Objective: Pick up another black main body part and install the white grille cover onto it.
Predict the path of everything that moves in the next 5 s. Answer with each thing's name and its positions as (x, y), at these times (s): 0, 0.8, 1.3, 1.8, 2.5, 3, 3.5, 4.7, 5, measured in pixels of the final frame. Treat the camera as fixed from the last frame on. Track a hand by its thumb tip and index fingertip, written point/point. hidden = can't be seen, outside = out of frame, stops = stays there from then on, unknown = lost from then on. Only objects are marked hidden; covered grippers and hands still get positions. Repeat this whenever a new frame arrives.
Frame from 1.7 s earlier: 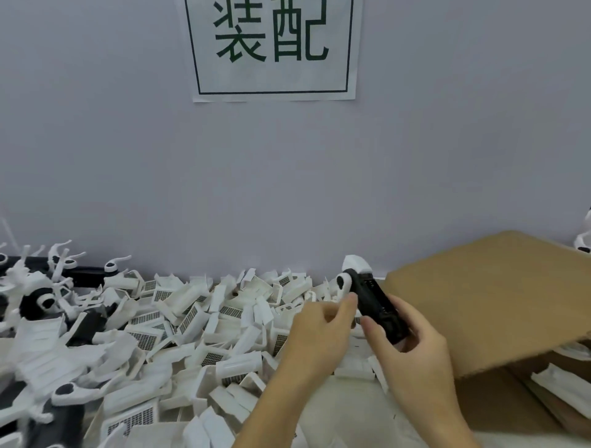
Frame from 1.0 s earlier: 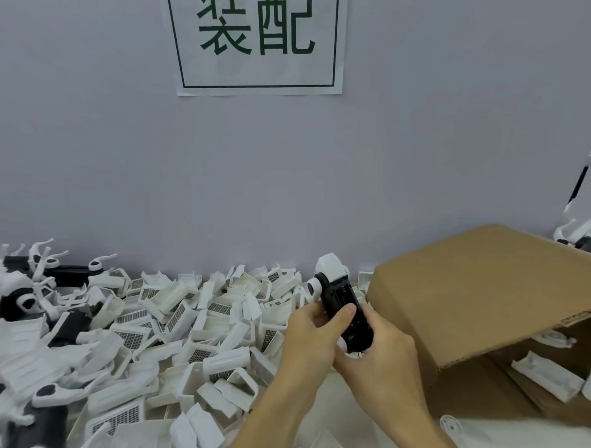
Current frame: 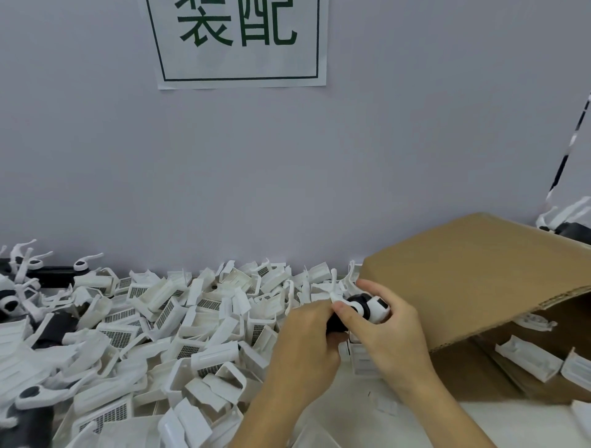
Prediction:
black robot dog body with white legs: (356, 312) (309, 283) (277, 290) (301, 297) (308, 305) (309, 301) (308, 304) (287, 293) (300, 293)
left hand: (336, 326)/(351, 328) (305, 289)/(313, 277) (294, 268)/(295, 279) (289, 277)/(327, 295) (298, 286)/(318, 291) (298, 284)/(316, 284) (297, 286)/(317, 289) (297, 278)/(300, 285) (323, 288)/(302, 287)
right hand: (334, 306)/(350, 282) (368, 287)/(367, 265) (364, 296)/(352, 283) (319, 330)/(304, 296) (313, 332)/(302, 310) (313, 331)/(308, 304) (312, 330)/(304, 301) (339, 322)/(324, 289) (299, 328)/(298, 292)

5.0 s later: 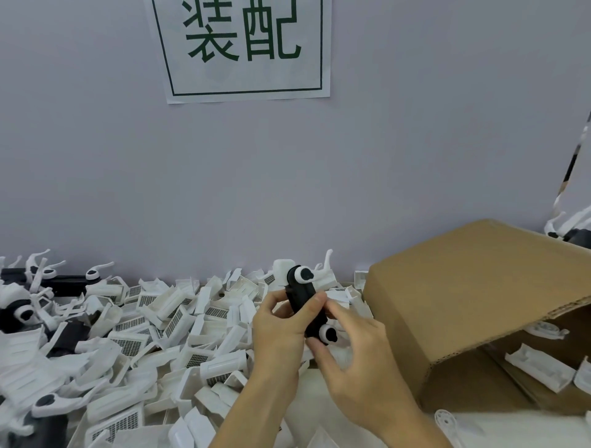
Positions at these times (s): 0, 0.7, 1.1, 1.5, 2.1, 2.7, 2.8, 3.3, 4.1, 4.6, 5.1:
black robot dog body with white legs: (307, 302) (338, 294) (328, 304) (293, 292) (306, 296) (331, 309) (328, 308) (331, 308) (344, 319) (341, 315) (328, 311)
white grille cover: (336, 357) (336, 357) (336, 357) (336, 353) (363, 316) (360, 315) (360, 318) (371, 315) (357, 310) (349, 313) (332, 308)
left hand: (329, 297)/(309, 296) (330, 290)/(338, 297) (316, 286)/(332, 297) (284, 276)/(303, 278) (298, 281)/(315, 287) (330, 295)/(342, 297) (326, 294)/(339, 298) (321, 304)/(338, 295) (332, 315)/(355, 314) (322, 310)/(348, 305) (330, 295)/(345, 296)
right hand: (306, 337)/(305, 300) (354, 305)/(330, 293) (340, 316)/(324, 305) (332, 354)/(327, 336) (383, 301)/(365, 300) (337, 306)/(340, 288) (332, 314)/(350, 292) (386, 293)/(359, 296) (347, 308)/(345, 296) (336, 311)/(338, 297) (324, 315)/(327, 285)

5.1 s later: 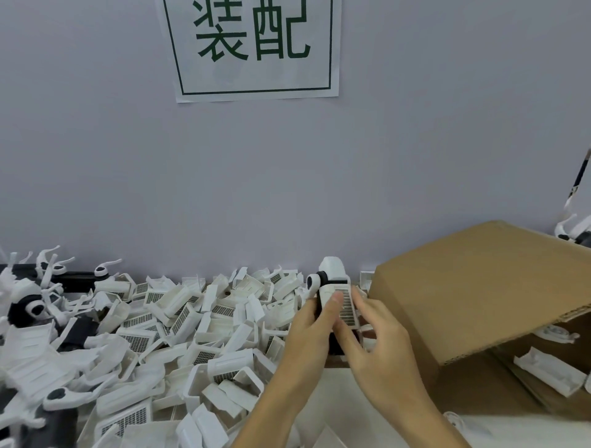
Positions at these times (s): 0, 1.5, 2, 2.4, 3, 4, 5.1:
black robot dog body with white legs: (335, 310) (349, 323) (349, 320) (351, 317) (343, 311) (361, 298) (336, 311)
white grille cover: (340, 308) (349, 321) (348, 318) (351, 313) (342, 306) (360, 287) (339, 298)
left hand: (337, 295)/(352, 296) (339, 287)/(364, 328) (343, 295)/(365, 315) (354, 304)/(365, 307) (337, 307)/(353, 302) (285, 278)/(297, 272) (297, 284)/(303, 279)
right hand: (331, 314)/(334, 285) (358, 295)/(331, 304) (355, 301)/(332, 302) (359, 292)/(337, 296) (349, 309)/(339, 298) (373, 295)/(361, 296) (356, 316)/(343, 305)

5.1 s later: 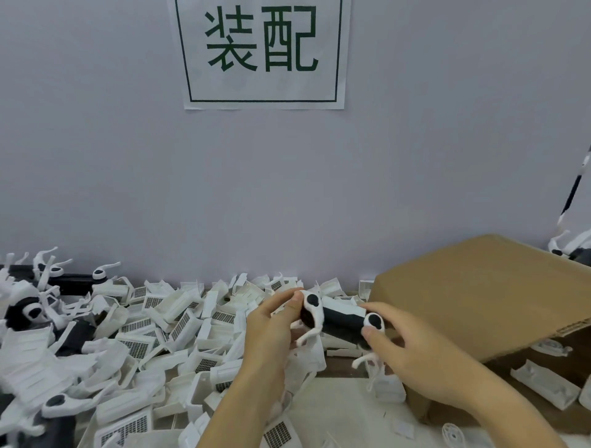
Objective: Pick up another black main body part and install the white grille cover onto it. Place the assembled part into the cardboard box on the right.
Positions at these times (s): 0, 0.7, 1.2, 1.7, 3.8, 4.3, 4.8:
black robot dog body with white legs: (340, 321) (331, 317) (487, 227) outside hidden hidden hidden
black robot dog body with white legs: (75, 285) (75, 285) hidden hidden hidden hidden (292, 307)
left hand: (301, 293)/(307, 288) (294, 282)/(300, 283) (284, 295)/(294, 294) (282, 309)/(294, 302) unknown
right hand: (360, 327)/(347, 315) (360, 318)/(332, 316) (494, 232)/(479, 227) (587, 201)/(580, 225) unknown

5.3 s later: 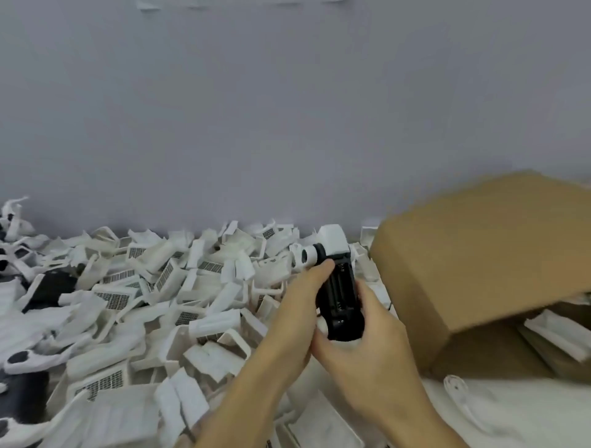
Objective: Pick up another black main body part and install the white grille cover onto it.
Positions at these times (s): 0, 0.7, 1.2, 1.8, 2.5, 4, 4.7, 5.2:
black robot dog body with white legs: (337, 288) (341, 287) (336, 284) (369, 297) (317, 266) (325, 281) stops
left hand: (333, 262)/(353, 272) (334, 265)/(353, 274) (329, 265)/(348, 265) (363, 306)/(390, 293) (307, 259)/(324, 250) (321, 268)/(344, 280) (322, 266)/(345, 278) (322, 268)/(349, 283)
right hand: (304, 330)/(323, 280) (315, 324)/(333, 317) (312, 323)/(319, 303) (346, 287)/(371, 258) (360, 285)/(350, 269) (328, 318)/(308, 287) (326, 322)/(314, 281) (327, 321)/(310, 288)

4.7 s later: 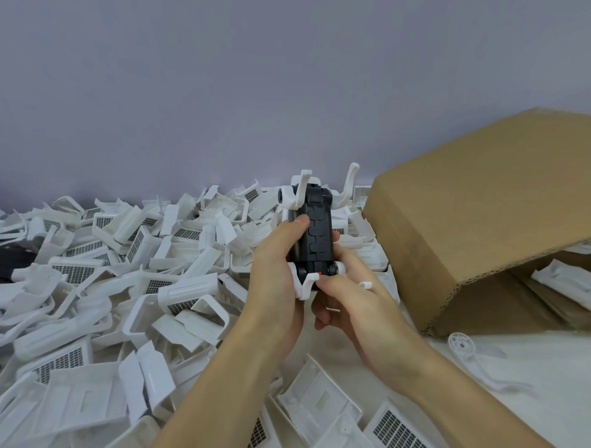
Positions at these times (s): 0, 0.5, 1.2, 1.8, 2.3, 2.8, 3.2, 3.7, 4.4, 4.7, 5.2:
black robot dog body with white legs: (312, 235) (314, 237) (313, 236) (311, 235) (279, 232) (286, 232) (297, 223) (309, 238) (303, 238) (309, 244) (308, 243)
white grille cover: hidden hidden hidden hidden (367, 264) (373, 256) (379, 249) (387, 239) (362, 235) (371, 238) (368, 234)
left hand: (309, 219)/(337, 231) (310, 221)/(342, 235) (312, 223)/(331, 233) (310, 220)/(336, 235) (260, 220)/(288, 210) (274, 217)/(299, 208) (316, 206)/(322, 211) (349, 219)/(324, 221) (336, 233)/(317, 224) (344, 239)/(325, 231) (341, 237)/(323, 228)
right hand: (316, 282)/(301, 238) (317, 281)/(297, 246) (316, 260)/(297, 245) (315, 284)/(302, 240) (355, 266)/(343, 217) (331, 286)/(336, 254) (362, 284)/(366, 290) (396, 216)/(399, 180) (360, 239)/(364, 225) (364, 223)/(369, 204) (364, 224)/(364, 206)

